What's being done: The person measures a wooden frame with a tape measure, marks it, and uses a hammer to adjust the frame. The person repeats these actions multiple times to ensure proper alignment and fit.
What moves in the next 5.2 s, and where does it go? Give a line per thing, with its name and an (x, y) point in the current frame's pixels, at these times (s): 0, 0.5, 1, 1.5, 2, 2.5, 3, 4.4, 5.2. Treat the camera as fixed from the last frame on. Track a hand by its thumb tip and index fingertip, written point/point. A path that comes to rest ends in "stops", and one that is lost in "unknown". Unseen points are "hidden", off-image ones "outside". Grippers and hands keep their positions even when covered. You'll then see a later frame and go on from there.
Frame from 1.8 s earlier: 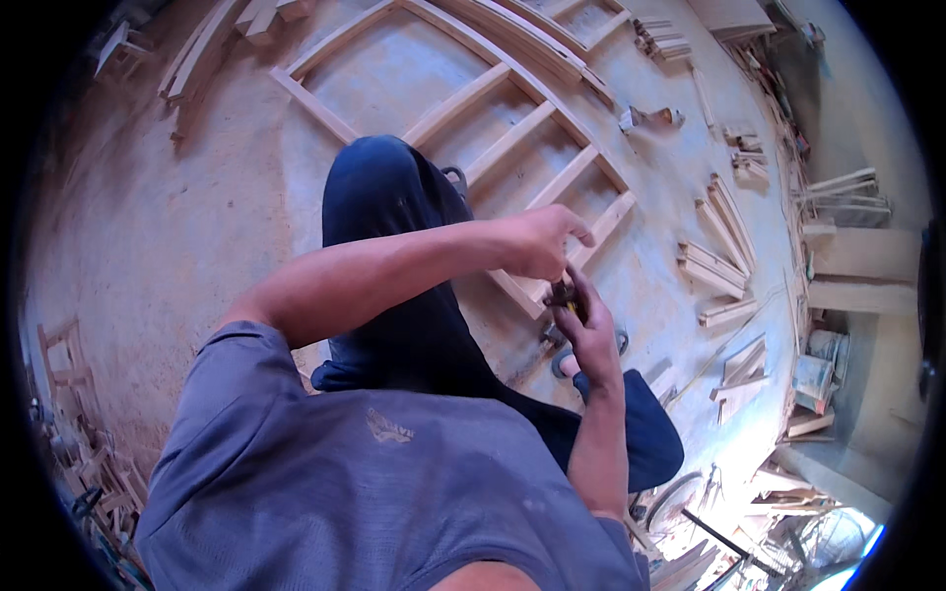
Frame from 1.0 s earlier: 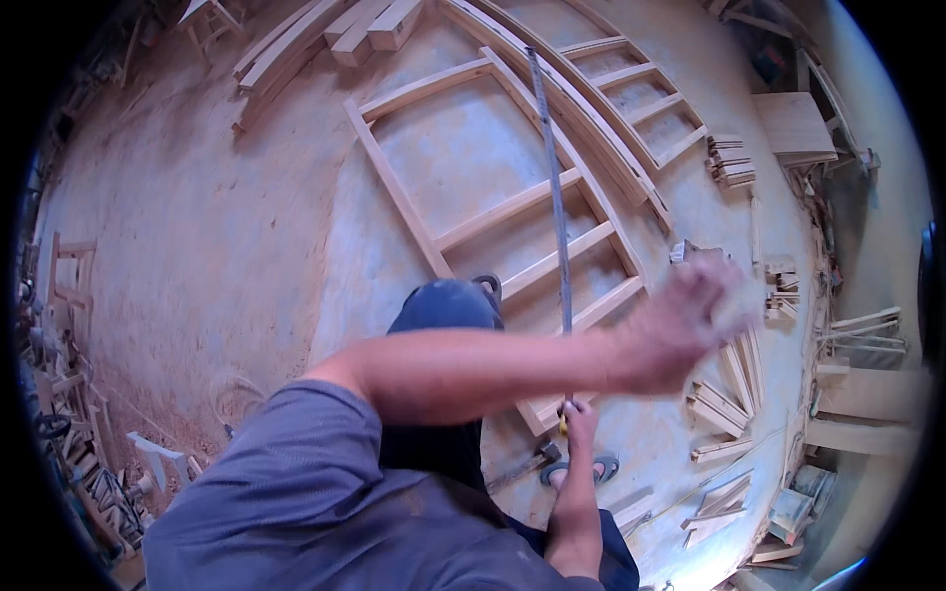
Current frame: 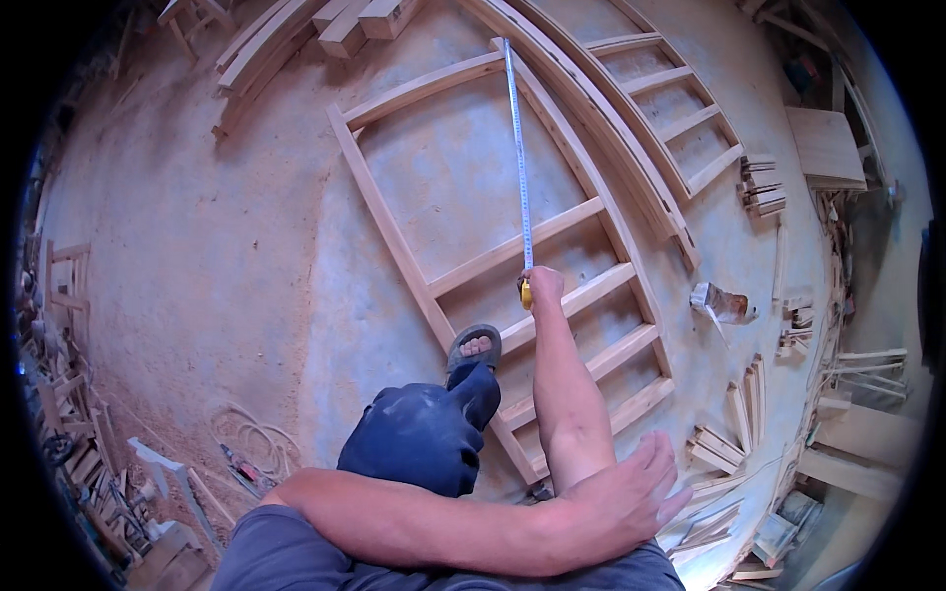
yellow tape measure: (526, 291) (527, 289) (530, 313) (518, 481) (509, 493) (513, 488) (509, 486) (538, 381) (532, 343)
left hand: (647, 509)/(684, 475) (648, 503)/(683, 468) (642, 503)/(665, 475) outside/(573, 587) outside/(542, 589) (532, 580)/(546, 575) (531, 581)/(546, 575) (656, 540)/(665, 525) (661, 526)/(669, 513)
right hand: (523, 273)/(524, 276) (524, 269)/(525, 271) (535, 298)/(535, 300) (521, 467)/(520, 468) (512, 489)/(510, 490) (515, 486)/(515, 487) (512, 483)/(511, 485) (527, 368)/(526, 379) (526, 330)/(526, 341)

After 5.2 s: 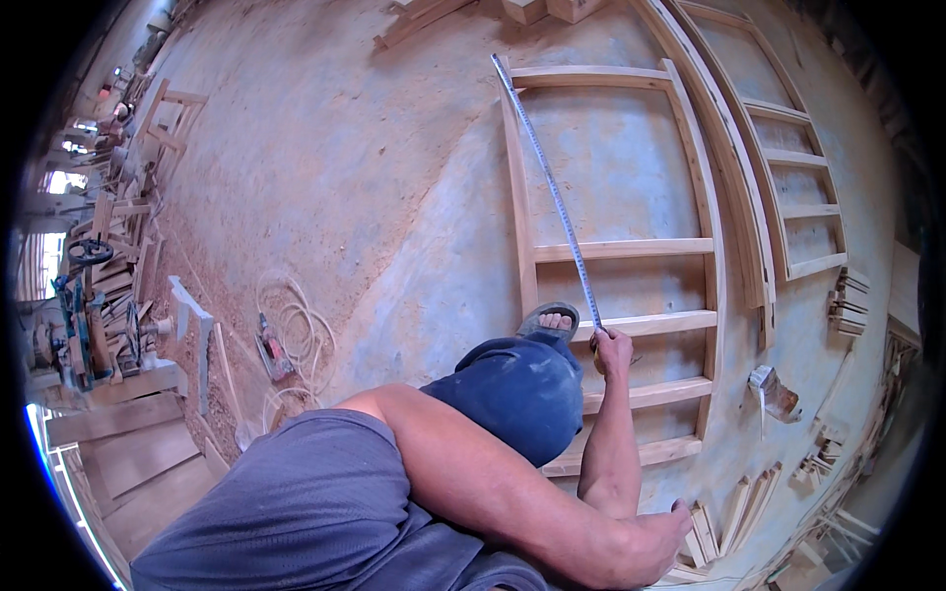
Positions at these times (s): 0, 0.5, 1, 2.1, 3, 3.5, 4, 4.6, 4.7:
yellow tape measure: (600, 344) (606, 348) hidden (708, 462) (648, 453) (595, 497) stops
wooden-handled hammer: (537, 503) (537, 503) (537, 503) (537, 503) (537, 503) (537, 503) (537, 495) (530, 491) (529, 484)
small translucent glue bottle: hidden hidden hidden (647, 495) (626, 503) (597, 439) (577, 397) hidden hidden
left hand: (644, 558)/(656, 549) (644, 554)/(656, 545) (627, 555)/(645, 544) (625, 538)/(635, 531) (600, 550)/(610, 543) (533, 512)/(557, 515) (568, 415)/(595, 379) (556, 394)/(590, 372) (556, 397)/(590, 374)
right hand: (600, 330)/(595, 341) (605, 334)/(602, 343) (637, 364)/(636, 368) (707, 454)/(706, 455) (645, 445)/(641, 445) (607, 481)/(602, 480) (525, 483)/(535, 487) (497, 474)/(496, 478) (496, 470)/(496, 475)

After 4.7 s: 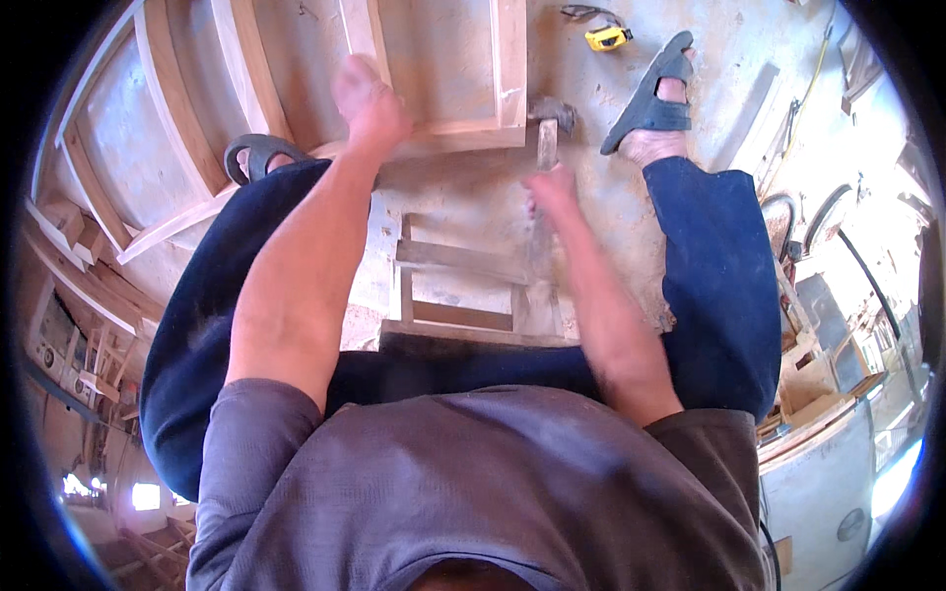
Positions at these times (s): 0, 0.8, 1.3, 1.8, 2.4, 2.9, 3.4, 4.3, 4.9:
yellow tape measure: (606, 38) (606, 38) (606, 38) (606, 38) (606, 38) (597, 36) (593, 50) (491, 201) (474, 326)
wooden-handled hammer: (548, 145) (547, 145) (559, 157) (550, 166) (566, 174) (572, 168) stops
left hand: (394, 99)/(344, 62) (391, 97)/(340, 60) (391, 98)/(339, 62) (388, 89)/(350, 68) (389, 98)/(343, 62) (393, 100)/(348, 63) (395, 101)/(352, 61) (464, 196)/(465, 124) (458, 371)/(442, 185)
right hand: (528, 178)/(537, 178) (532, 185)/(542, 187) (536, 194)/(545, 194) (539, 197)/(548, 196) (550, 203)/(562, 193) (589, 67)/(599, 39) (587, 41)/(587, 37) (503, 138)/(464, 145) (481, 334)/(454, 256)

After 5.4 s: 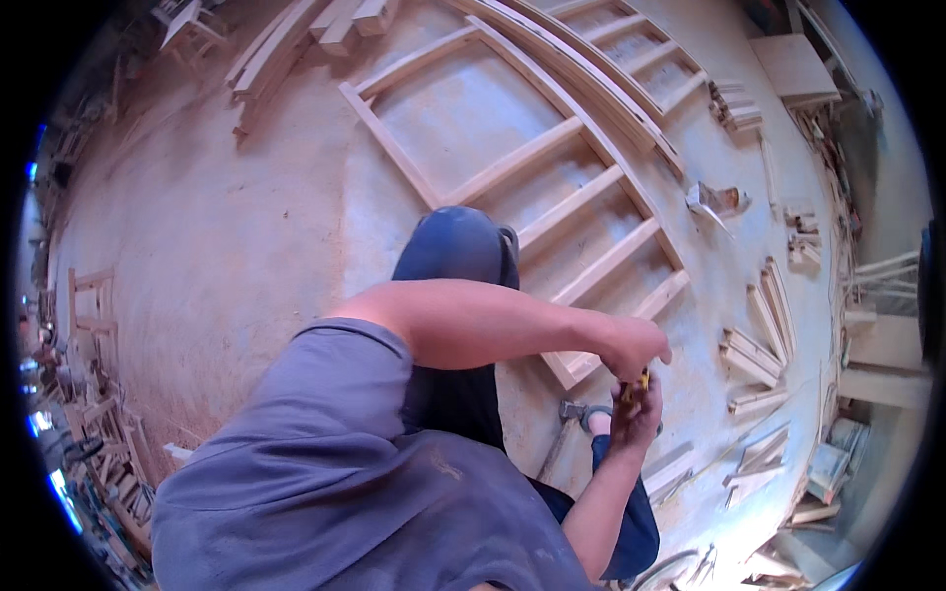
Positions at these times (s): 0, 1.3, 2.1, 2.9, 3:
yellow tape measure: (636, 389) (568, 294) (556, 234) (557, 418) (557, 428)
left hand: (629, 374)/(663, 356) (721, 257)/(767, 201) (694, 203)/(709, 141) (605, 444)/(616, 438) (601, 447)/(613, 441)
right hand: (641, 388)/(645, 369) (573, 273)/(573, 280) (547, 207)/(546, 210) (569, 393)/(566, 401) (568, 402)/(565, 411)

